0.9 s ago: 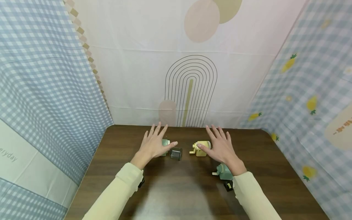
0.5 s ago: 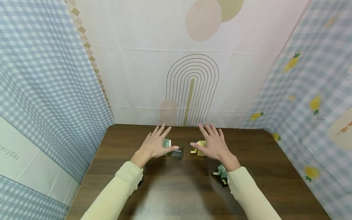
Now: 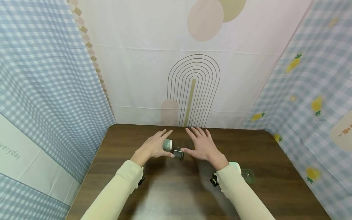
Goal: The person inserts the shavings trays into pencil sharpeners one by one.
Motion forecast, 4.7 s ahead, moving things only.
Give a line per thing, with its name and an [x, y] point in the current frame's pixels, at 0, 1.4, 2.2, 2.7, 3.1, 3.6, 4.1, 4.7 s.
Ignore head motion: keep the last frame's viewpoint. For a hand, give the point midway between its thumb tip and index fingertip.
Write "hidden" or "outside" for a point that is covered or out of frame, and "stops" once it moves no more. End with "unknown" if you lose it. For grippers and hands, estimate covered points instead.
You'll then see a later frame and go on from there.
left hand: [174, 142] [171, 147] stops
right hand: [185, 139] [178, 152] [179, 153] [176, 151] [175, 149] [175, 149] [173, 149] [171, 149]

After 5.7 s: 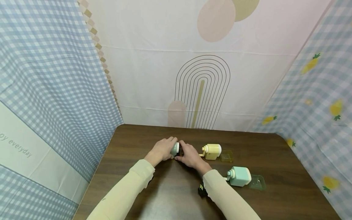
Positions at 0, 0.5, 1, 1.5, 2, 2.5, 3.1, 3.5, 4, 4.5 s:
left hand: [177, 150] [177, 149] [177, 150] [177, 149] [181, 147] [185, 142] [193, 138] [199, 138] [209, 143] [217, 145]
right hand: [177, 150] [176, 150] [176, 150] [177, 151] [183, 151] [195, 146] [205, 143] [212, 143] [219, 142] [224, 145]

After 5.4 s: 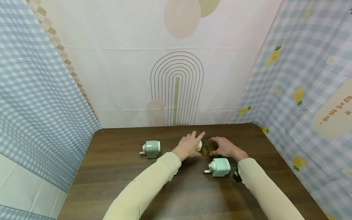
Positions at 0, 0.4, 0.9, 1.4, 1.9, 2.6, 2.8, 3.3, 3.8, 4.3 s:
left hand: [204, 143] [200, 145] stops
right hand: [210, 147] [211, 148] [208, 149] [204, 148] [204, 149] [202, 150] stops

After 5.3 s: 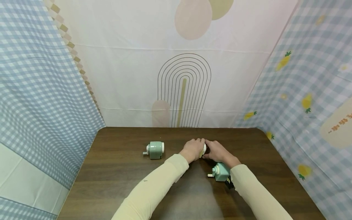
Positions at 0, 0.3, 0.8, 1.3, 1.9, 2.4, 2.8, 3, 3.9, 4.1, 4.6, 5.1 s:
left hand: [202, 149] [202, 148] [202, 149] [202, 149] [203, 149] [207, 142] [212, 144] [215, 146] [226, 161] [227, 163] [230, 168] [234, 170]
right hand: [203, 150] [203, 150] [203, 150] [202, 151] [203, 150] [209, 142] [215, 143] [218, 144] [230, 154] [231, 156] [235, 162] [237, 171]

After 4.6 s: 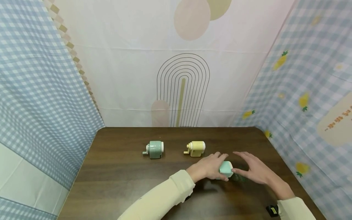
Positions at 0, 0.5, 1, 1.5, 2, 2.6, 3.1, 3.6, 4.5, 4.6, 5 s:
right hand: [234, 160] [236, 169] [237, 173] [237, 174] [230, 172] [232, 172] [230, 172] [230, 170] [228, 168] stops

